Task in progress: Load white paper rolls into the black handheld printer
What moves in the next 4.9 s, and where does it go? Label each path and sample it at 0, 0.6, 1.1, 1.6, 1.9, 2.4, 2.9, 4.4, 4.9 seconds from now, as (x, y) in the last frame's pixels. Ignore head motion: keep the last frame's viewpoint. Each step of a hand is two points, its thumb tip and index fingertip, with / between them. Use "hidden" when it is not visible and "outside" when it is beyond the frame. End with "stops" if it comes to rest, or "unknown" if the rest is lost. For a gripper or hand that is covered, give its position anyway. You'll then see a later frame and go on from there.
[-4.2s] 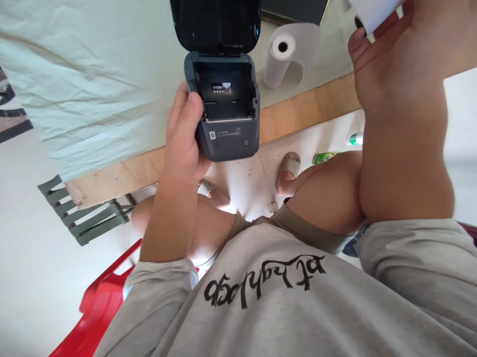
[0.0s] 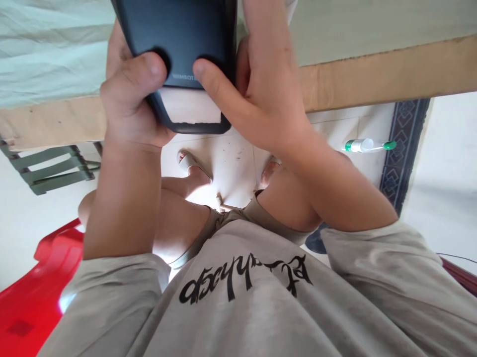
black handheld printer: (183, 55) (189, 75) (188, 67) (184, 50) (173, 50) (169, 38) (169, 49) (173, 20) (175, 19)
white paper roll with wide black core: (191, 105) (190, 109) (193, 112) (203, 108) (196, 99) (191, 49) (201, 41) outside outside

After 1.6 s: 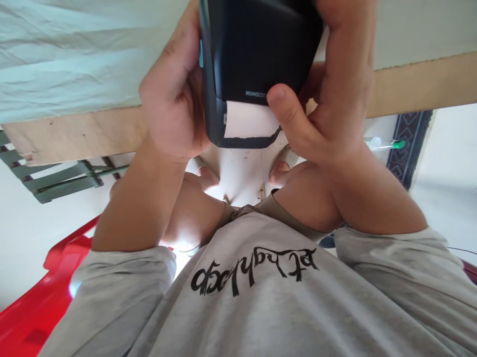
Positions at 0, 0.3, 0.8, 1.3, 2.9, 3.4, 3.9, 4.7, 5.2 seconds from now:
black handheld printer: (253, 64) (250, 67) (249, 55) (243, 65) (251, 34) (251, 33) (252, 35) (256, 33) (249, 58)
white paper roll with wide black core: (250, 120) (247, 112) (254, 62) (255, 50) hidden hidden hidden hidden hidden
left hand: (186, 24)/(226, 39) (198, 19)/(228, 69) outside outside/(265, 14) outside/(244, 19) outside/(247, 23) outside/(247, 28) (214, 4)/(251, 24) (222, 9)/(248, 12)
right hand: (292, 90)/outside (279, 93)/outside unknown

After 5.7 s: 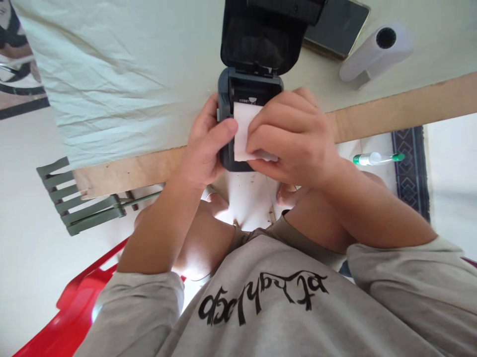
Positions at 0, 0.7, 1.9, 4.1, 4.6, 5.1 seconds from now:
black handheld printer: (250, 91) (255, 116) (251, 114) (255, 111) stops
white paper roll with narrow core: (247, 127) (261, 149) (257, 149) (341, 78) (307, 79) (312, 86)
left hand: (238, 114)/(240, 98) (255, 142)/(242, 90) (206, 89)/(261, 81) (227, 101)/(245, 111) (228, 100)/(247, 104) (234, 108)/(247, 88)
right hand: (253, 151)/(258, 144) (307, 76)/(294, 40) (270, 125)/(260, 70) (372, 36)/(318, 53) (296, 104)/(303, 61) (373, 62)/(393, 18)

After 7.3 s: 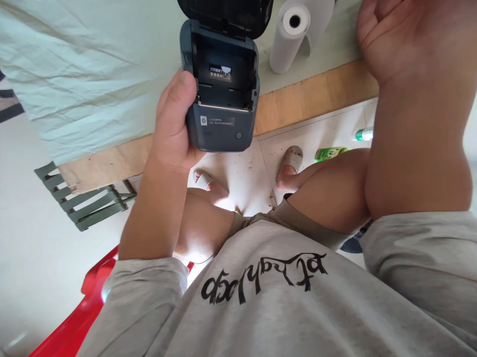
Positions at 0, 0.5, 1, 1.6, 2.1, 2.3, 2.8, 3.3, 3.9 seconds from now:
black handheld printer: (221, 77) (221, 77) (218, 79) (207, 64) (221, 66) (222, 84) (219, 86) (217, 84) (220, 88)
white paper roll with wide black core: hidden hidden (247, 16) (216, 93) (223, 97) (230, 121) (223, 126) stops
left hand: (188, 63)/(215, 70) (188, 64)/(216, 69) (186, 61)/(212, 66) (175, 74)/(202, 79) (217, 112)/(203, 58) (220, 113)/(202, 56) (210, 96)/(202, 61) (203, 95)/(200, 62) (171, 69)/(213, 65)

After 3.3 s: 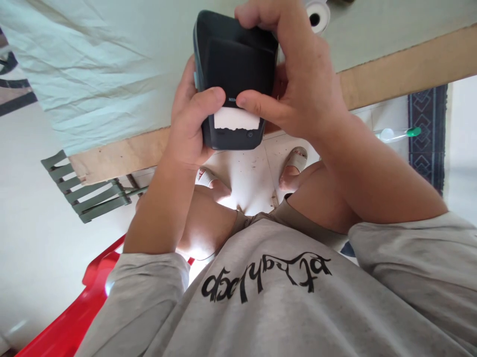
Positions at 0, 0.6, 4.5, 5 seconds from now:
black handheld printer: (235, 79) (237, 83) (234, 71) (237, 69)
left hand: (220, 89)/(219, 56) (188, 62)/(232, 60) (204, 61)/(226, 60) (202, 57)/(224, 60)
right hand: (243, 95)/(242, 27) (255, 92)/(247, 37) unknown

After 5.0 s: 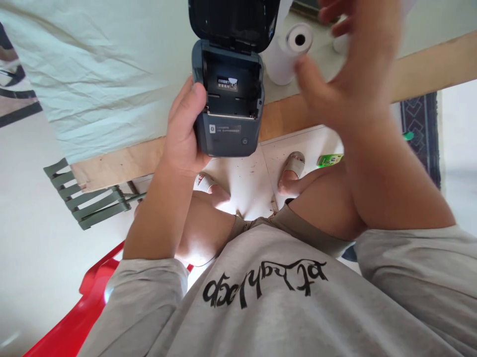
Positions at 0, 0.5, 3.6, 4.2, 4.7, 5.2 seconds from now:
black handheld printer: (230, 85) (228, 89) (228, 88) (230, 97) stops
white paper roll with narrow core: (289, 52) (300, 37) (232, 108) (236, 134) (231, 136) (234, 131)
left hand: (197, 76)/(218, 78) (199, 78)/(218, 77) (228, 111)/(213, 53) (226, 113)/(216, 61) (216, 103)/(212, 72) (188, 78)/(220, 76)
right hand: (309, 63)/outside (297, 54)/outside (279, 56)/(277, 38) (244, 100)/(234, 52) (233, 113)/(229, 57) (246, 101)/(230, 52)

